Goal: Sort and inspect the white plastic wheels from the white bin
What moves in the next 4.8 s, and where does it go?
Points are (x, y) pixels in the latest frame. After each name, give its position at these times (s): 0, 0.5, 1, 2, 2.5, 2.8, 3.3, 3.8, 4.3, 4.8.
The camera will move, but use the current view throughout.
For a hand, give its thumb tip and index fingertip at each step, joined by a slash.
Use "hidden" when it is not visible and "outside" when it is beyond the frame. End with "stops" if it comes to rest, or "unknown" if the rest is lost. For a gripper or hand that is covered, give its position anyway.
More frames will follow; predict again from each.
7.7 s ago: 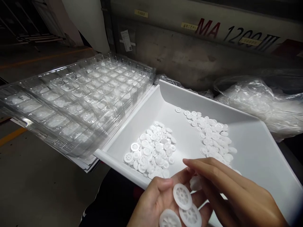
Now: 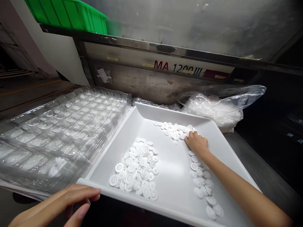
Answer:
handful of white spoked wheels: hidden (192, 135) (200, 128) (160, 189) (158, 185) (159, 187) (162, 186) (160, 185) stops
white spoked plastic wheel: hidden hidden hidden (171, 178) (168, 174) (169, 176) (172, 179) (170, 178) (175, 165) (175, 165)
right hand: (185, 138)/(190, 136) (187, 141)/(190, 138) (193, 129)/(198, 133) (176, 182)/(168, 176) (179, 165)/(171, 159) (179, 165)/(171, 157) (177, 164)/(169, 157) (172, 183)/(165, 169) (177, 171)/(173, 160) (177, 171)/(173, 159)

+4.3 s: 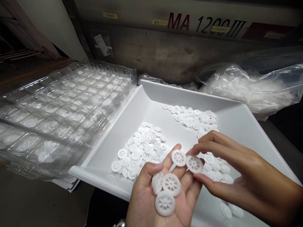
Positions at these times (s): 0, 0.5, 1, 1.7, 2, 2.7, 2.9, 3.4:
handful of white spoked wheels: (168, 185) (167, 186) (166, 182) (163, 184) (160, 187) (160, 181) stops
white spoked plastic wheel: (194, 164) (194, 164) (190, 139) hidden hidden hidden hidden hidden
white spoked plastic wheel: (171, 185) (171, 184) (169, 181) (169, 180) (183, 175) (185, 158) stops
left hand: (164, 159)/(177, 147) (164, 161)/(177, 150) (156, 160)/(173, 146) (152, 161)/(170, 142) (149, 162)/(172, 141) (148, 159)/(170, 142) (149, 159)/(171, 142) (151, 158)/(170, 140)
right hand: (196, 172)/(192, 156) (197, 173)/(192, 156) (187, 145)/(187, 138) (180, 196)/(162, 171) (187, 184)/(176, 164) (192, 167)/(183, 151) (190, 169)/(182, 152) (189, 170)/(182, 152)

